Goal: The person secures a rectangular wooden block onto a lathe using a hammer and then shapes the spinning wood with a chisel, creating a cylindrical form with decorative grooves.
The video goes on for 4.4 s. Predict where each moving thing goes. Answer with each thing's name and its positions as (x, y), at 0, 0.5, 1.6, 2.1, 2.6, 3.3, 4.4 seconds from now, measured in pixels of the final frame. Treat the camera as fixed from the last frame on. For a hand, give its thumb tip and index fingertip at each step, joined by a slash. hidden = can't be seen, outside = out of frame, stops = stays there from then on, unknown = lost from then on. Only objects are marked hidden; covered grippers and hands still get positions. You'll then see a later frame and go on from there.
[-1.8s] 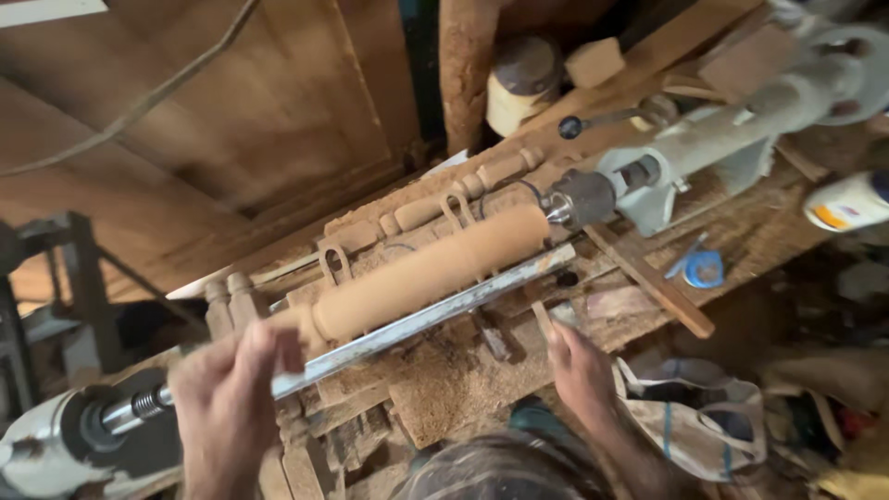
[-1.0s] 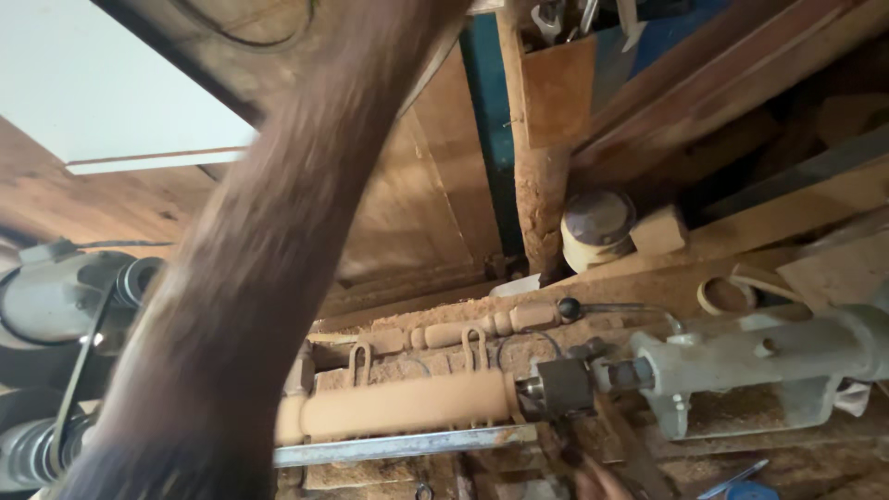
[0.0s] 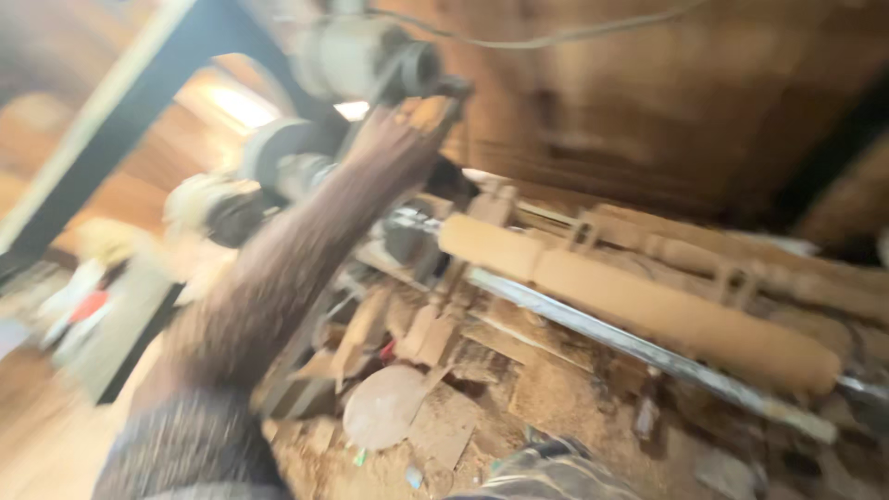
wooden block workpiece: (632, 301) (632, 301) (650, 302) (654, 305) (658, 308) (641, 303) (574, 280)
lathe spindle with stepped pulley: (414, 222) (439, 231) stops
left hand: (432, 146)/(455, 107) (458, 228)/(459, 222) (455, 247)/(444, 229) (453, 247)/(451, 230) (462, 248)/(465, 223) (440, 240)/(465, 213) (650, 290)/(629, 270)

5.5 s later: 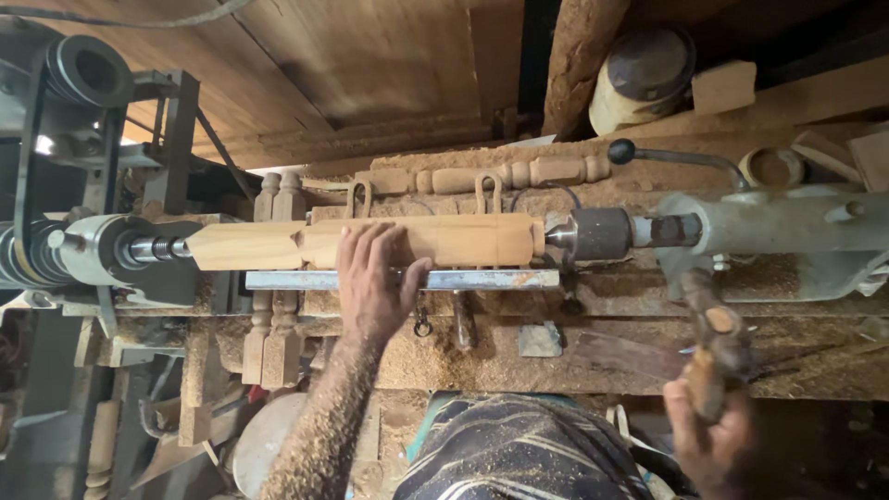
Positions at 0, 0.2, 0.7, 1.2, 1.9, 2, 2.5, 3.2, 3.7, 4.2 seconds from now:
wooden-handled hammer: (711, 364) (723, 333) (639, 256) (669, 262) (645, 240) (661, 250) (746, 280) (653, 234) (598, 236) (597, 232)
left hand: (425, 259)/(394, 227) (434, 238)/(404, 226) (440, 202)/(415, 229) (444, 185)/(415, 196) (461, 191)/(426, 231) (463, 186)/(431, 222) (437, 244)/(429, 223) (443, 200)/(425, 235) (451, 193)/(426, 220) (447, 196)/(422, 222)
right hand: (675, 390)/(691, 372) (693, 363)/(710, 345) (652, 320)/(659, 268) (670, 308)/(674, 268) (649, 276)/(667, 248) (657, 287)/(677, 254) (734, 323)/(740, 312) (665, 282)/(686, 248) (617, 273)/(628, 231) (610, 269)/(609, 232)

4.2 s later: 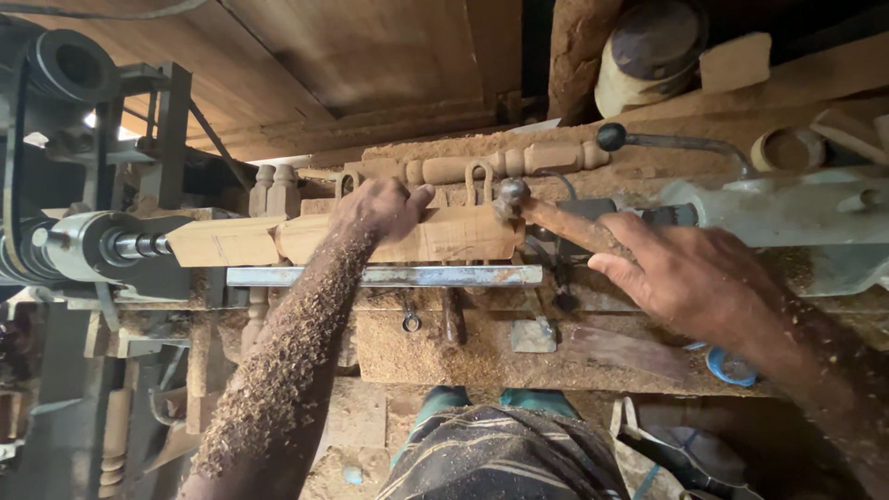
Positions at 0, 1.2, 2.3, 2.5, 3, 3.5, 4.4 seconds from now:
wooden block workpiece: (347, 237) (393, 229) (460, 248) (465, 244) (428, 230) (425, 219) (445, 202)
wooden-handled hammer: (572, 228) (602, 270) (647, 348) (659, 407) (622, 397) (525, 291) (304, 243)
lathe spindle with stepped pulley: (140, 246) (140, 246) (201, 252) (210, 250) (169, 244) (165, 241) (160, 251)
left hand: (433, 187)/(411, 214) (436, 210)/(426, 199) (237, 246)/(237, 234) (245, 253)/(238, 258) (233, 248)/(203, 214) (241, 255)/(255, 209) (277, 238)/(302, 224)
right hand: (600, 263)/(602, 223) (559, 274)/(567, 247) (604, 416)/(630, 407) (605, 424)/(632, 416) (583, 418)/(607, 401) (501, 344)/(530, 342) (312, 287)/(333, 263)

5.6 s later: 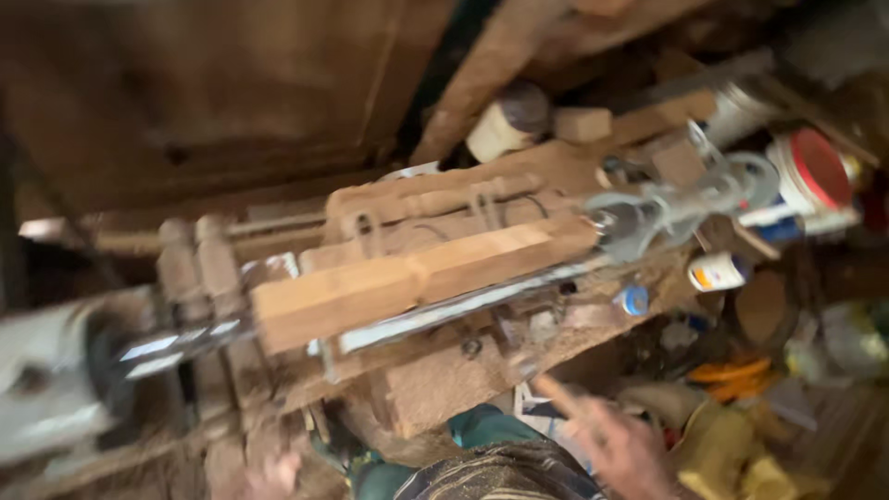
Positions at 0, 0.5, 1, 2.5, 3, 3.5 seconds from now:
wooden block workpiece: (431, 275) (392, 275) (363, 293) (381, 295) (398, 284) (395, 282)
wooden-handled hammer: (556, 394) (605, 261) (622, 292) stops
left hand: (329, 436)/(301, 416) (534, 272)/(501, 227) (501, 274)/(457, 239) (510, 273)/(465, 243) (526, 267)/(483, 235) (526, 264)/(480, 234)
right hand: (568, 421)/(575, 390) (596, 262)/(605, 242) (572, 153)/(572, 152) (711, 141)/(700, 149) unknown

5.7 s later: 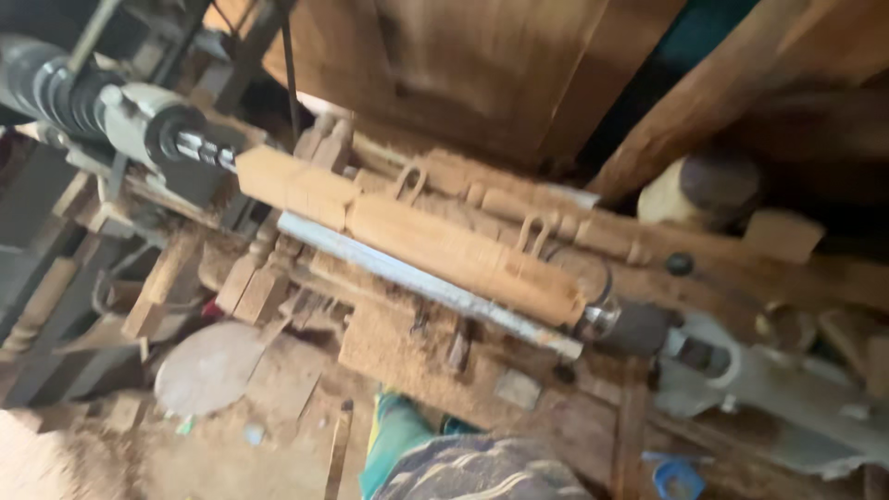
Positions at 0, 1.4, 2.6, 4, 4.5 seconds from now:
right hand: (735, 183)/(742, 178) (538, 461)/(553, 418) (535, 442)/(550, 402) (527, 435)/(547, 401) (526, 434)/(549, 399)

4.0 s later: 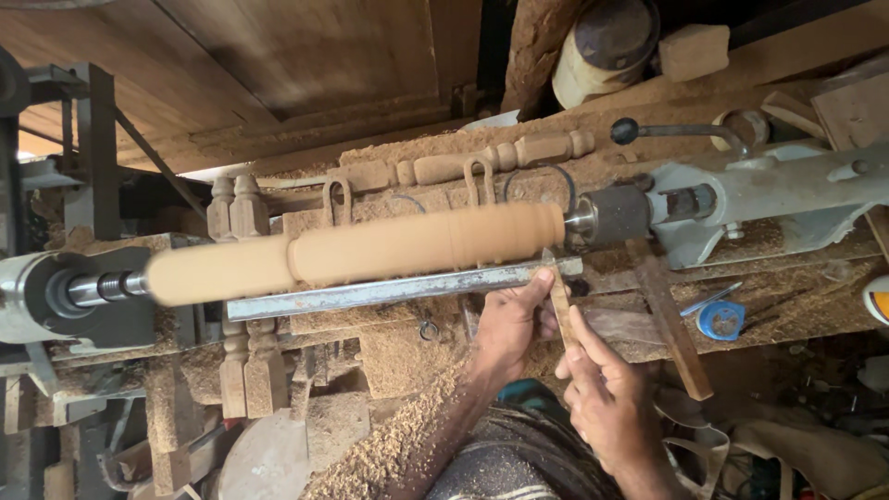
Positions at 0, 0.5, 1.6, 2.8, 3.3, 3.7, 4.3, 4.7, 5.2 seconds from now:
left hand: (544, 274)/(560, 298) (549, 273)/(560, 299) (541, 274)/(563, 294) (536, 273)/(561, 294) (527, 280)/(555, 299) (531, 275)/(557, 297) (525, 281)/(553, 297) (526, 276)/(553, 298) (539, 275)/(563, 298)

